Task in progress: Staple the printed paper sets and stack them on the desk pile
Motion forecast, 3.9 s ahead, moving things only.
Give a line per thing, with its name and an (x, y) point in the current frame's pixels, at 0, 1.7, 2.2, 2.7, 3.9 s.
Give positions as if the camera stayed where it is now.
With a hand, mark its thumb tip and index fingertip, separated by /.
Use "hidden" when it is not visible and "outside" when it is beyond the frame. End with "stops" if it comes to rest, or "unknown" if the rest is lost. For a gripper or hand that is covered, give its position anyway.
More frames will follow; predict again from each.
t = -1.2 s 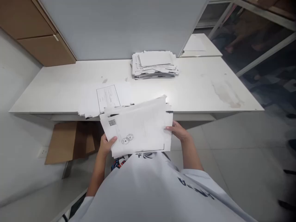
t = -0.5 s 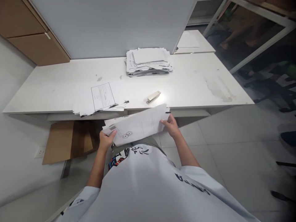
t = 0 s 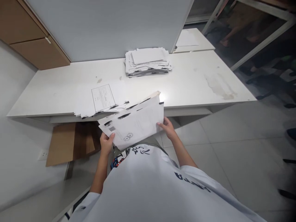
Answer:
paper set with two round seals: (134, 122) (133, 130) (153, 131) (143, 126) (136, 134)
left hand: (115, 133)/(111, 129) (107, 131)/(114, 129) (113, 122)/(125, 117) (119, 122)/(120, 119) (124, 125)/(125, 120)

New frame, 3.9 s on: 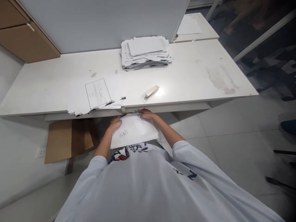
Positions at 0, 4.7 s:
left hand: (121, 122)/(122, 117) (107, 131)/(100, 130)
right hand: (142, 117)/(139, 112) (148, 126)/(147, 125)

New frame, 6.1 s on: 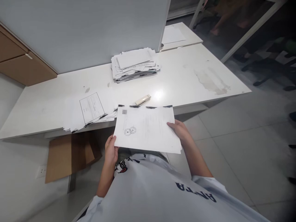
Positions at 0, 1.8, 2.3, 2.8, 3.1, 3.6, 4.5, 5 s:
paper set with two round seals: (146, 128) (107, 94) (120, 51) (123, 65) (125, 60) (129, 66) stops
paper set with black border: (91, 108) (91, 108) (91, 108) (91, 108) (91, 108) (91, 108) (91, 108) (85, 112)
left hand: (117, 135)/(116, 136) (100, 91)/(96, 88) (110, 51)/(112, 54) (106, 71)/(105, 71) (109, 68)/(107, 69) (108, 83)/(108, 79) (117, 156)/(122, 153) (118, 156)/(122, 153)
right hand: (166, 123)/(166, 122) (137, 95)/(138, 96) (138, 93)/(138, 94) (140, 95)/(141, 96) (140, 93)/(140, 94) (142, 94)/(142, 95) (113, 105)/(111, 96) (117, 110)/(115, 110)

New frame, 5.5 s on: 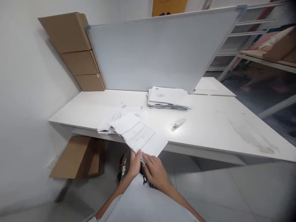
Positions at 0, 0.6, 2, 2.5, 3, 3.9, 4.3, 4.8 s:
paper set with black border: (138, 135) (152, 133) (152, 131) (159, 81) (164, 88) (168, 93) stops
cream stapler: (179, 124) (179, 123) (169, 129) (169, 126) (168, 123) (168, 128) (168, 126) (171, 128)
left hand: (139, 150)/(137, 143) (143, 143)/(141, 138) (139, 137)/(136, 134) (152, 94)/(150, 92) (177, 91)/(176, 94) (160, 99)/(151, 92) (168, 101)/(171, 98) (175, 117)/(178, 114)
right hand: (145, 165)/(141, 152) (179, 128)/(175, 121) (174, 132)/(167, 128) (170, 130)/(168, 120) (172, 129)/(169, 120) (174, 130)/(169, 123) (174, 129)/(169, 122) (175, 132)/(170, 125)

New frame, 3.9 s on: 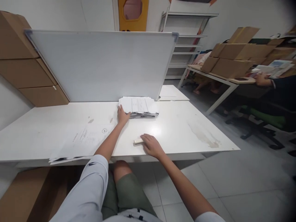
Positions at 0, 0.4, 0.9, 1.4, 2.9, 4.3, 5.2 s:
paper set with one seal and QR code: (80, 141) (80, 141) (80, 141) (95, 140) (128, 143) (118, 149) (121, 142)
cream stapler: (139, 142) (139, 140) (143, 142) (150, 138) (150, 136) stops
left hand: (129, 112)/(121, 105) (137, 113)/(140, 110) (144, 130)/(146, 127) (102, 160)/(107, 156) (95, 158)/(94, 158) (103, 173)/(99, 170) (131, 153)/(131, 155)
right hand: (145, 144)/(139, 137) (144, 143)/(139, 136) (146, 145)/(141, 139) (151, 144)/(151, 137) unknown

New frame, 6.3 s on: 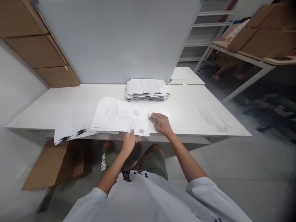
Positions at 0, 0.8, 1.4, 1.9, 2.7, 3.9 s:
paper set with one seal and QR code: (120, 116) (147, 89) stops
paper set with faint text: (73, 122) (73, 122) (81, 129) (78, 124) (128, 120) (133, 116)
left hand: (134, 128)/(137, 136) (153, 109)/(153, 107) (101, 121)/(96, 121) (98, 124)/(94, 123) (134, 130)/(138, 126) (143, 131)/(147, 127)
right hand: (156, 122)/(151, 115) (155, 122)/(155, 114) (159, 123)/(160, 115) (155, 122)/(155, 115) (155, 118)/(152, 114) (155, 120)/(152, 116)

